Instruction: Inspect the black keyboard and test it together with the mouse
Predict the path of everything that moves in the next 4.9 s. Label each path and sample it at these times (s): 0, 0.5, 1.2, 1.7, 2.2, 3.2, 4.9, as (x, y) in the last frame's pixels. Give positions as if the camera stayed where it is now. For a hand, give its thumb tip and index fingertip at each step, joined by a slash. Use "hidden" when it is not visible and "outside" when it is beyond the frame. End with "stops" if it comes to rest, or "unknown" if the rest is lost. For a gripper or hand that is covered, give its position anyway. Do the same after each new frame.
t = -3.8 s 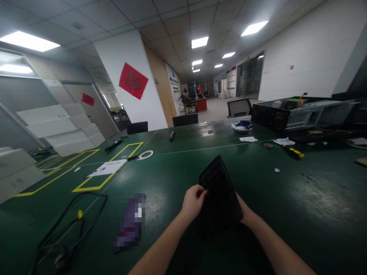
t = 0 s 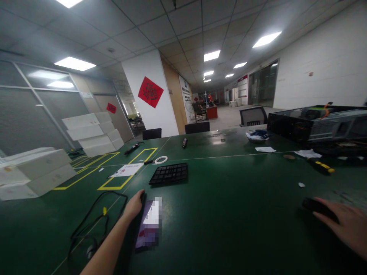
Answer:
black keyboard: (170, 173) (170, 173) (169, 175) (200, 176) (233, 206) stops
black mouse: (319, 209) (280, 204) (234, 198) (234, 197) hidden hidden hidden
left hand: (139, 200)/(145, 192) (139, 198)/(140, 201) (174, 174)/(169, 175) (196, 177)/(193, 177) (225, 207)/(223, 196) (215, 196)/(218, 196) (218, 202)/(221, 203)

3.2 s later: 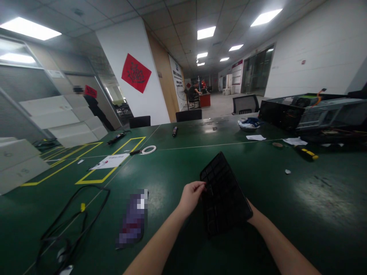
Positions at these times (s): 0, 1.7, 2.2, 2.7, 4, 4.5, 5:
black keyboard: (224, 195) (224, 194) (224, 194) (208, 181) (161, 167) stops
left hand: (204, 186)/(207, 186) (206, 192)/(210, 193) (211, 194)/(209, 185) (199, 181)/(195, 176) (126, 185)/(128, 177) (123, 181)/(125, 183) (163, 168)/(159, 170)
right hand: (225, 186)/(220, 188) (225, 187)/(224, 191) (224, 187)/(223, 191) (220, 200)/(216, 188) unknown

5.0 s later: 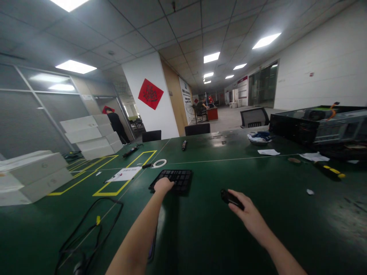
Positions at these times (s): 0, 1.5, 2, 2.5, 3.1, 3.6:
black keyboard: (172, 181) (229, 210) stops
left hand: (174, 182)/(170, 184) (210, 196)/(208, 203) (214, 199)/(211, 207) (214, 205)/(216, 212) (214, 204)/(214, 212) (211, 208)/(216, 206)
right hand: (233, 204)/(230, 191) (228, 202)/(220, 201) (232, 199)/(227, 201) unknown

